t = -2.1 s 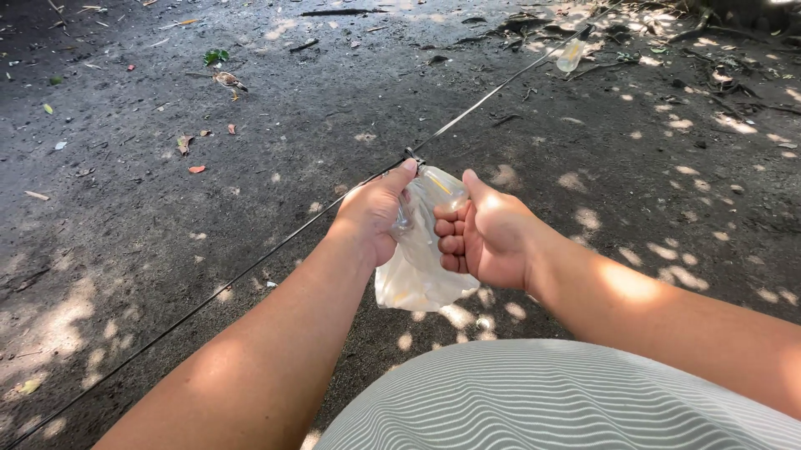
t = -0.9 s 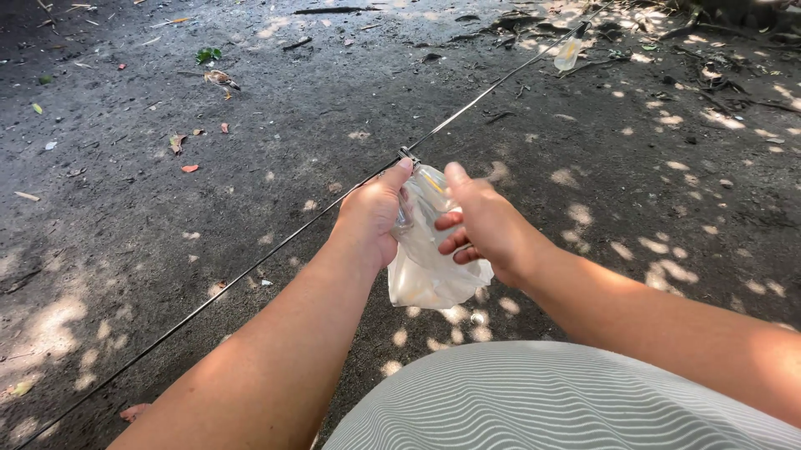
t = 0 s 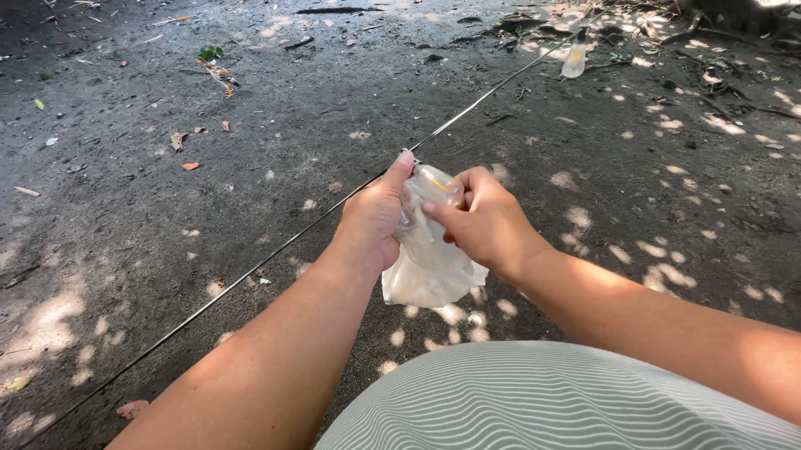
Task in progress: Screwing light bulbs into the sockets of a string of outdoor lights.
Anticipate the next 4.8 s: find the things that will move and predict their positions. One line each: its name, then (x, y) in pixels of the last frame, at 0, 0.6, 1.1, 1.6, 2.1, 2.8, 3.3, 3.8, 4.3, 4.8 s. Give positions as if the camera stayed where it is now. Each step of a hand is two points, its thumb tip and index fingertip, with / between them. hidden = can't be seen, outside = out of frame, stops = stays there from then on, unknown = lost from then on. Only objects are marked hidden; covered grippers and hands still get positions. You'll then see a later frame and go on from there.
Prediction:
white plastic bag of bulbs: (427, 260) (427, 259) (430, 269) (431, 268) (439, 263) (463, 305) (518, 278) (552, 259) (535, 263) (574, 258)
clear filament light bulb: (437, 185) (431, 181) (437, 186) (435, 195) (424, 195) (304, 243) stops
clear filament light bulb: (404, 214) (400, 211) (408, 220) (408, 226) (410, 226) (445, 266) (458, 240) (510, 223) (533, 204) (578, 196)
black string light cable with sockets: (405, 155) (403, 152) (410, 160) (411, 166) (414, 167) (522, 85) stops
left hand: (405, 155)/(417, 172) (407, 156)/(406, 178) (416, 158)/(423, 180) (416, 168)/(420, 188) (414, 167)/(423, 185) (466, 216)/(458, 231) (481, 188)/(492, 211) (513, 168)/(529, 191) (518, 155)/(537, 175) (564, 163)/(591, 185)
right hand: (427, 199)/(446, 201) (444, 178)/(437, 202) (431, 198)/(454, 200) (421, 201)/(448, 210) (433, 184)/(434, 214) (477, 303)/(470, 309) (531, 316)/(536, 268) (566, 276)/(570, 266) (539, 215)/(552, 192) (580, 212)/(593, 208)

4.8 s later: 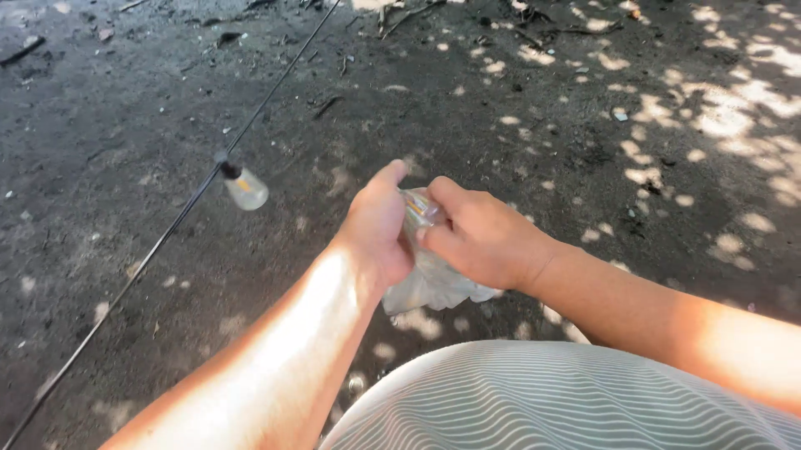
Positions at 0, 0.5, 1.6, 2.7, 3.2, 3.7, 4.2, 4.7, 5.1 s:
white plastic bag of bulbs: (432, 278) (418, 257) (405, 217) (423, 188) (421, 179) (404, 171) (404, 145) (430, 127) (397, 107)
clear filament light bulb: (419, 210) hidden hidden (451, 84) (405, 103) (384, 98) (385, 77) (412, 62) (431, 27)
black string light cable with sockets: (215, 170) (215, 170) (215, 170) (215, 170) (215, 170) (215, 170) (215, 170) (215, 170) (353, 47)
left hand: (398, 164)/(434, 185) (416, 163)/(420, 180) (364, 168)/(391, 170) (383, 94)/(408, 105) (373, 103)/(376, 127) (329, 121)/(349, 137) (330, 105)/(355, 109) (350, 67)/(364, 71) (358, 34)/(369, 47)
right hand: (424, 232)/(439, 219) (431, 243)/(429, 246) (450, 240)/(431, 223) (473, 90)/(435, 70) (399, 71)/(396, 111) (388, 95)/(376, 104) (395, 80)/(369, 79) (421, 37)/(404, 67) (444, 30)/(424, 30)

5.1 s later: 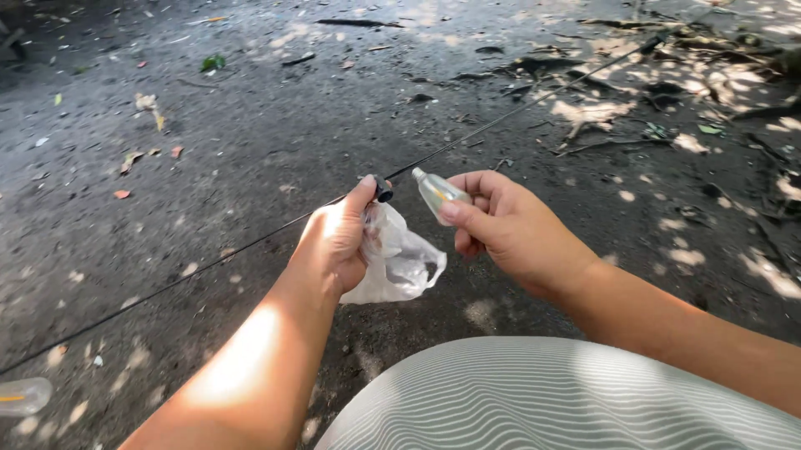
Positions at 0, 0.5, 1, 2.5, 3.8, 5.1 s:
white plastic bag of bulbs: (390, 260) (448, 273) (389, 274) (444, 290) (415, 301) (426, 304)
clear filament light bulb: (441, 196) (436, 196) (426, 198) (460, 202) (442, 221) (440, 216)
black string light cable with sockets: (379, 184) (387, 171) (370, 167) (418, 166) (381, 184) (381, 185)
left hand: (369, 180)/(385, 192) (380, 164)/(394, 181) (366, 158)/(376, 169) (423, 165)/(443, 179) (411, 186)/(433, 193) (415, 184)/(429, 197)
right hand: (446, 208)/(441, 194) (443, 200)/(438, 201) (423, 206)/(428, 196) (455, 230)/(475, 203) (477, 213)/(448, 240) (460, 212)/(465, 240)

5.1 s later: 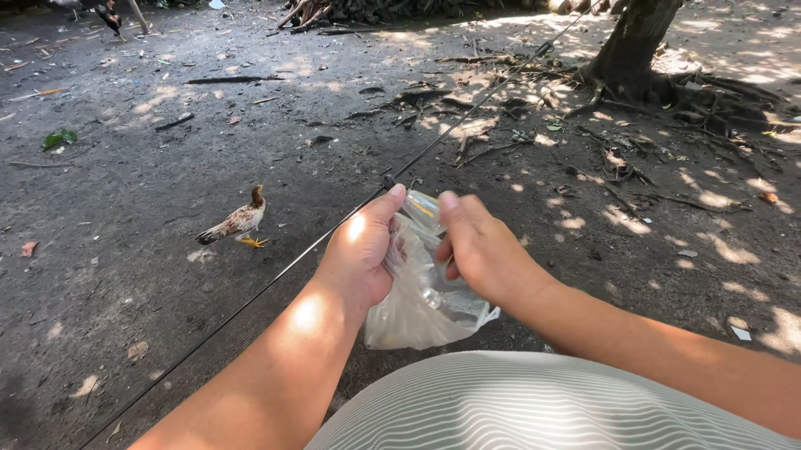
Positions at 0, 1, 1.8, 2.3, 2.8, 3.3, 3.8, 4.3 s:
white plastic bag of bulbs: (421, 290) (417, 286) (421, 290) (431, 298) (431, 291) (426, 309) (410, 334) (396, 322)
clear filament light bulb: (424, 211) (422, 208) (421, 212) (434, 211) (429, 213) (431, 223) (384, 248) (315, 297)
black string light cable with sockets: (388, 184) (390, 183) (404, 187) (399, 187) (404, 189) (393, 193) (350, 225) (447, 119)
left hand: (397, 188)/(408, 199) (390, 184)/(396, 206) (405, 182)/(423, 198) (409, 183)/(425, 197) (414, 187)/(429, 202) (411, 194)/(421, 210) (390, 225)/(395, 246) (254, 321)/(357, 282)
right hand: (445, 202)/(444, 229) (420, 224)/(443, 223) (424, 207)/(424, 240) (417, 213)/(431, 231) (427, 208)/(428, 240) (414, 230)/(422, 230) (408, 290)/(402, 291) (366, 297)/(363, 270)

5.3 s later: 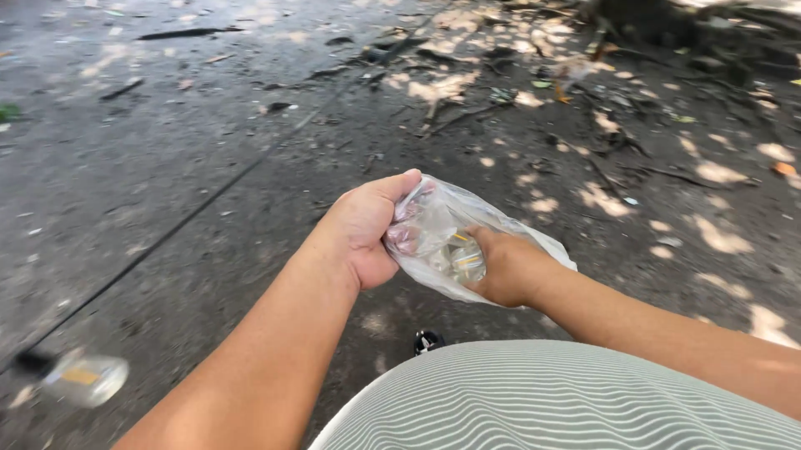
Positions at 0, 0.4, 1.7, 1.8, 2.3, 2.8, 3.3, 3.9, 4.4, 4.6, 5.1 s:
white plastic bag of bulbs: (457, 244) (498, 244) (516, 173) (520, 167) (495, 169) (472, 107) (497, 136) (493, 121) (494, 130) (497, 122) (500, 122)
clear filament light bulb: (464, 255) (506, 260) (509, 113) (511, 109) (513, 95) (535, 77) (537, 30) (518, 19) (511, 29) (521, 24) (525, 31)
black string light cable with sockets: (244, 172) (244, 172) (244, 172) (244, 172) (244, 172) (244, 172) outside outside outside outside outside
left hand: (415, 170)/(428, 187) (475, 175)/(486, 191) (477, 85)/(507, 99) (476, 82)/(514, 95) (471, 85)/(471, 104) (466, 33)/(432, 17) (471, 11)/(475, 25) (448, 17)/(473, 24) (463, 26)/(480, 40) (475, 19)/(487, 38) (490, 18)/(497, 37)
right hand: (466, 288)/(472, 230) (492, 276)/(526, 271) (516, 92)/(513, 119) (518, 88)/(521, 114) (523, 76)/(515, 102) (555, 66)/(534, 82) (545, 34)/(537, 34) (518, 30)/(522, 20) (510, 45)/(515, 26) (521, 50)/(526, 13) (526, 45)/(531, 29)

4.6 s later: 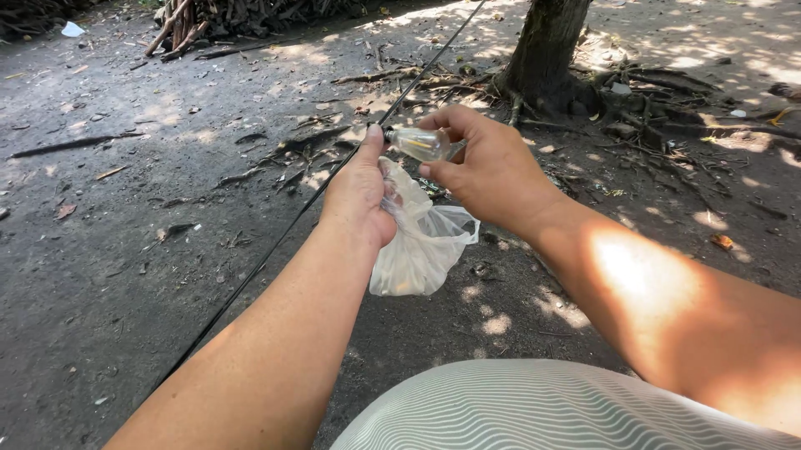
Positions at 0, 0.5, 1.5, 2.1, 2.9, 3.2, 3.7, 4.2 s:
clear filament light bulb: (419, 143) (427, 147) (434, 165) (437, 158) (434, 158) (429, 161) (425, 161) (423, 165)
left hand: (374, 127)/(392, 145) (387, 128)/(401, 146) (395, 140)/(409, 156) (396, 136)/(414, 153) (396, 139)/(409, 156) (399, 131)/(409, 149) (397, 132)/(407, 150) (398, 139)/(407, 162)
right hand: (423, 172)/(424, 129) (428, 166)/(436, 142) (466, 130)/(448, 180) (469, 130)/(443, 199) (424, 160)/(445, 154) (448, 141)/(437, 188) (437, 144)/(428, 181) (429, 156)/(425, 183)

